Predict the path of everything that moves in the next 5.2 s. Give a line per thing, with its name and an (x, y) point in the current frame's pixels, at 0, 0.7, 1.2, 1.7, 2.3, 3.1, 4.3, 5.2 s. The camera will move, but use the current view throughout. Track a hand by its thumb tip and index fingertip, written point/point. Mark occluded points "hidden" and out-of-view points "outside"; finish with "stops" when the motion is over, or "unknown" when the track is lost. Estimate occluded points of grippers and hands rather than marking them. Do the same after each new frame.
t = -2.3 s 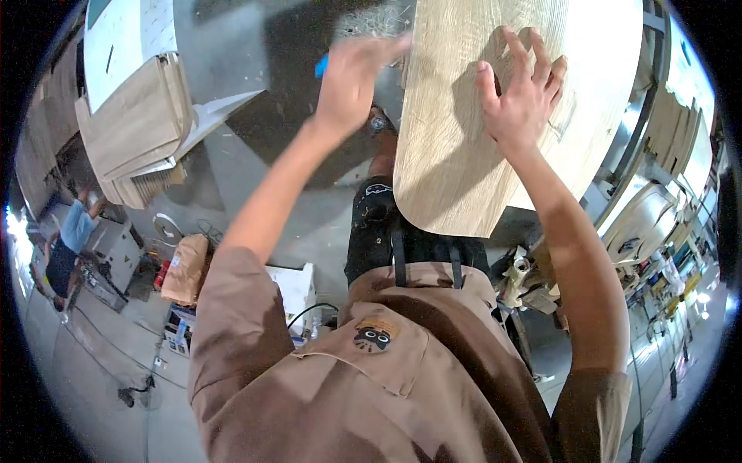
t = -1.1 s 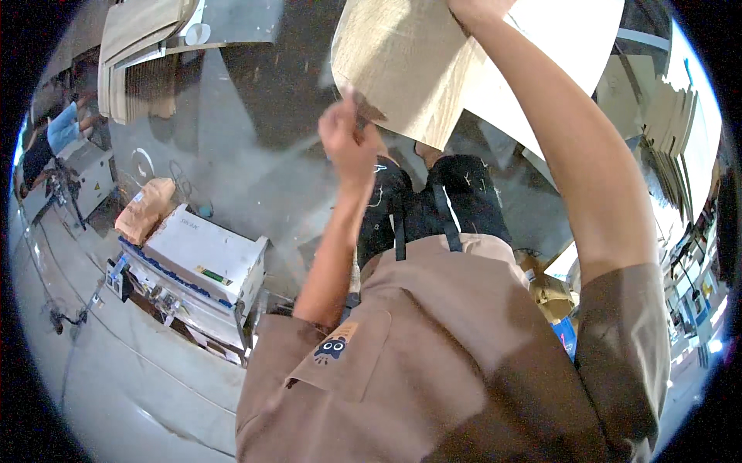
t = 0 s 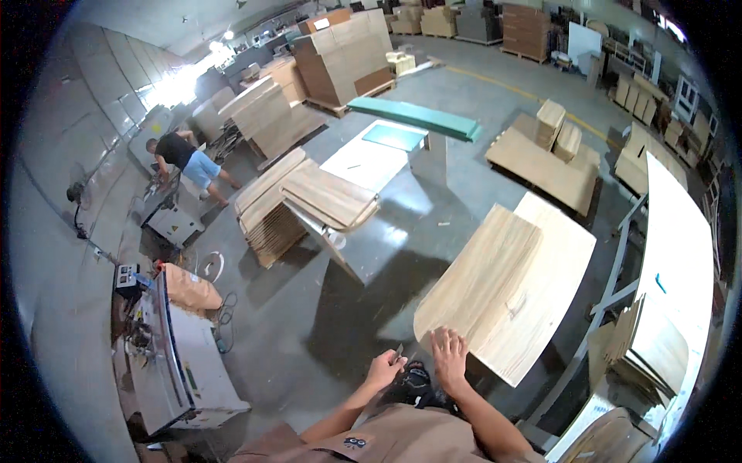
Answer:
wood-grain panel with rounded corner: (481, 278) (505, 238) (549, 302) (557, 343) (634, 342) (649, 351) (513, 199) (513, 199)
blue-handled knife: (394, 360) (410, 333) hidden hidden (552, 334) (565, 369) (346, 357) (294, 311)
left hand: (405, 358)/(399, 363) (425, 301)/(427, 302) (454, 283)/(457, 279) (468, 296)/(464, 299) (575, 310)/(573, 311) (590, 348)/(583, 351) (342, 332)/(346, 337) (282, 297)/(288, 297)
right hand: (440, 354)/(435, 334) (514, 281)/(521, 245) (618, 353)/(632, 330) (625, 388)/(620, 384) (673, 370)/(672, 371) (656, 355)/(664, 351) (419, 314)/(420, 311) (371, 204)/(378, 210)

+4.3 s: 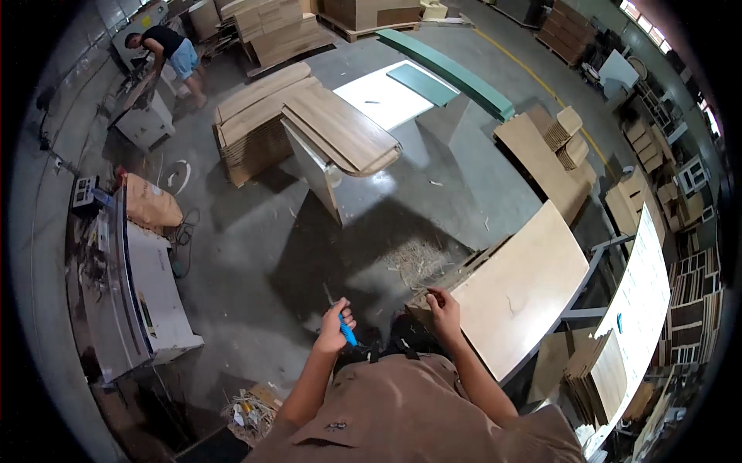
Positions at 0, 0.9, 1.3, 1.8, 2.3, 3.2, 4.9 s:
wood-grain panel with rounded corner: (342, 125) (335, 122) (336, 114) (307, 101) (311, 217) (507, 325) (518, 303)
blue-handled knife: (344, 328) (285, 263) (282, 254) (271, 192) (320, 211) (418, 250) (448, 244)
left hand: (343, 298)/(346, 305) (271, 242)/(278, 243) (271, 232)/(276, 236) (281, 180)/(283, 184) (272, 149)/(284, 150) (431, 252)/(420, 255) (444, 247)/(446, 243)
right hand: (431, 295)/(431, 290) (385, 150)/(389, 158) (387, 143)/(390, 141) (373, 144)/(377, 134) (380, 281)/(390, 256) (540, 372)/(533, 367) (501, 303)/(513, 300)

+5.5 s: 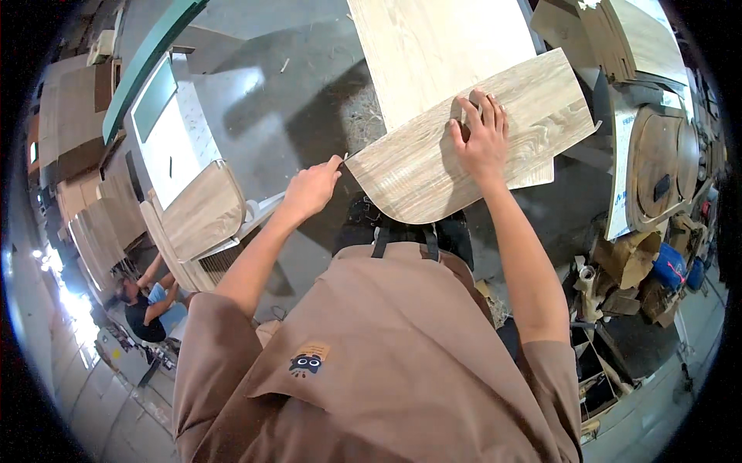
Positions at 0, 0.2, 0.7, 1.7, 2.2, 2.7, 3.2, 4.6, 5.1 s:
wood-grain panel with rounded corner: (470, 139) (467, 140) (470, 140) (472, 125) (498, 139) (468, 127) (469, 132) stops
blue-handled knife: (339, 163) (340, 162) (341, 160) (328, 189) (337, 249) (363, 220) (375, 237) (362, 227) (338, 178)
left hand: (337, 174)/(335, 165) (340, 173)/(335, 163) (340, 172)/(335, 164) (318, 146)/(324, 166) (324, 226)/(324, 215) (373, 211)/(364, 204) (384, 238)/(365, 220) (373, 227)/(366, 207) (347, 183)/(346, 161)
right hand: (454, 120)/(462, 98) (455, 120)/(462, 97) (456, 120)/(463, 97) (571, 62)/(570, 71) (633, 115)/(611, 99) (579, 119)/(578, 121) (400, 118)/(406, 85) (393, 123)/(396, 100) (393, 123)/(399, 99)

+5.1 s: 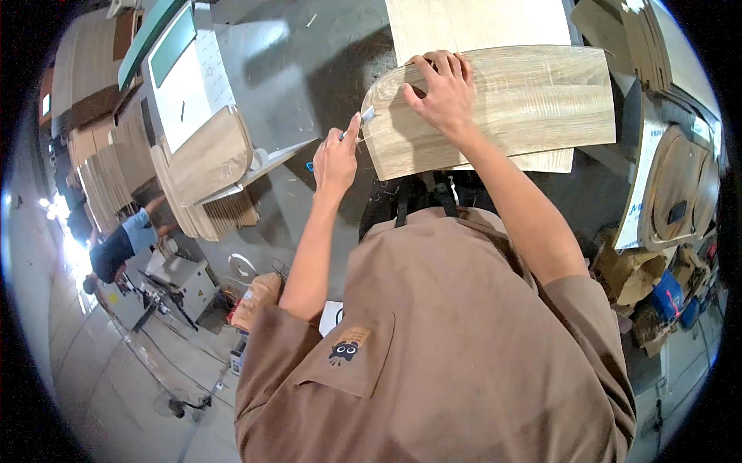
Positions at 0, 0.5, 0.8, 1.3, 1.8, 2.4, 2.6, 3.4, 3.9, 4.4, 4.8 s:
wood-grain panel with rounded corner: (493, 106) (494, 104) (459, 87) (435, 81) (427, 92) (438, 83) (435, 78) (415, 79) (412, 78) (407, 62) (404, 55)
blue-handled knife: (345, 133) (344, 121) (369, 184) (393, 202) (390, 202) (364, 161) (359, 144) (368, 168) (359, 130) (331, 16) outside
left hand: (355, 140)/(356, 117) (354, 130)/(362, 108) (379, 187)/(374, 165) (403, 203)/(388, 183) (402, 204)/(387, 184) (372, 166)/(368, 142) (370, 154)/(369, 129) (378, 171)/(374, 147) (368, 136)/(366, 113) (341, 19)/(339, 2) outside
right hand: (409, 84)/(417, 60) (407, 88)/(412, 65) (391, 129)/(380, 104) (420, 109)/(434, 72) (421, 113)/(430, 77) (424, 122)/(428, 86) (423, 124)/(425, 86) (414, 94)/(422, 58) (415, 98)/(421, 59) (418, 99)/(427, 63) (418, 99)/(426, 63)

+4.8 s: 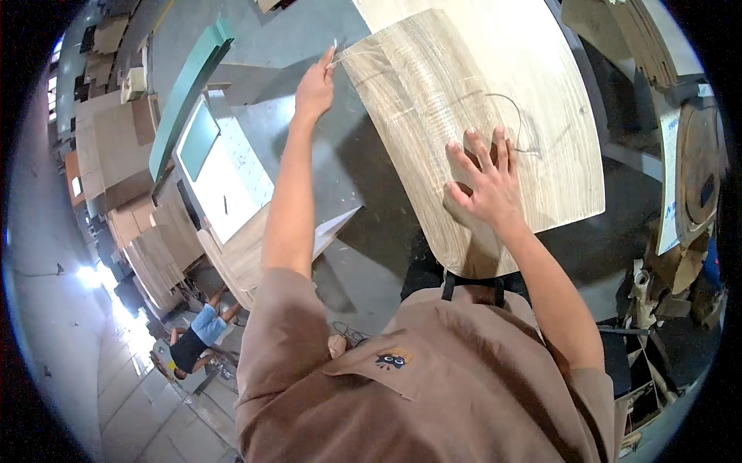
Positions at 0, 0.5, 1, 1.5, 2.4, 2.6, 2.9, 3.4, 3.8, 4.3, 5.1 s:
wood-grain panel with rounded corner: (431, 139) (434, 134) (421, 130) (426, 124) (432, 136) (440, 152) (457, 185) (469, 195) (466, 181) (452, 153) (444, 131)
blue-handled knife: (329, 65) (324, 61) (325, 65) (322, 85) (317, 125) (352, 189) (405, 280) (519, 280) (444, 283) (401, 208) (384, 205)
left hand: (335, 66)/(331, 48) (324, 63)/(322, 65) (327, 67)/(318, 73) (327, 105)/(322, 110) (353, 119)/(376, 100) (389, 192)/(410, 176) (432, 265)/(440, 246) (542, 272)/(552, 251) (463, 271)/(465, 270) (433, 198)/(423, 199) (342, 56)/(344, 45)
right hand: (454, 181)/(454, 145) (454, 180)/(454, 146) (458, 186)/(460, 153) (456, 184)/(459, 154) (461, 182)/(461, 148) (457, 179)/(453, 146) (453, 174)/(459, 135) (456, 164)/(462, 127) (462, 159)/(463, 126) (473, 170)/(467, 137) (471, 182)/(465, 147)

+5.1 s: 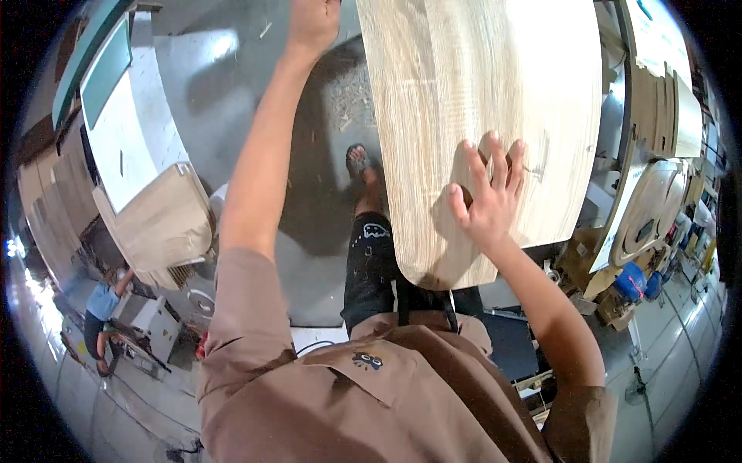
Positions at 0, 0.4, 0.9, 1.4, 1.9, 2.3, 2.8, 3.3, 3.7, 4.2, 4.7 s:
wood-grain panel with rounded corner: (438, 116) (437, 166) (433, 201) (444, 164) (443, 178) (413, 307) (468, 133) (448, 135) (457, 137) (450, 153) (450, 159)
blue-handled knife: (335, 194) (325, 192) (440, 303) (454, 305) (442, 301) (406, 341) (376, 307) (356, 282) (367, 290) (381, 292) (380, 294)
left hand: outside (364, 193)/(393, 173) (457, 276)/(451, 264) (475, 270)/(444, 274) (440, 284)/(394, 270) (409, 326)/(371, 303) (370, 255)/(371, 259) (376, 235)/(374, 234) (360, 252)/(366, 260) (391, 291)/(378, 272) (390, 293)/(387, 275)
right hand: (454, 184)/(464, 144) (429, 192)/(441, 145) (422, 181)/(448, 126) (423, 170)/(424, 125) (499, 196)/(479, 188) (527, 284)/(523, 318) (577, 86)/(560, 59) (492, 90)/(519, 67) (461, 127)/(485, 83) (458, 121)/(509, 85) (463, 119)/(513, 87)

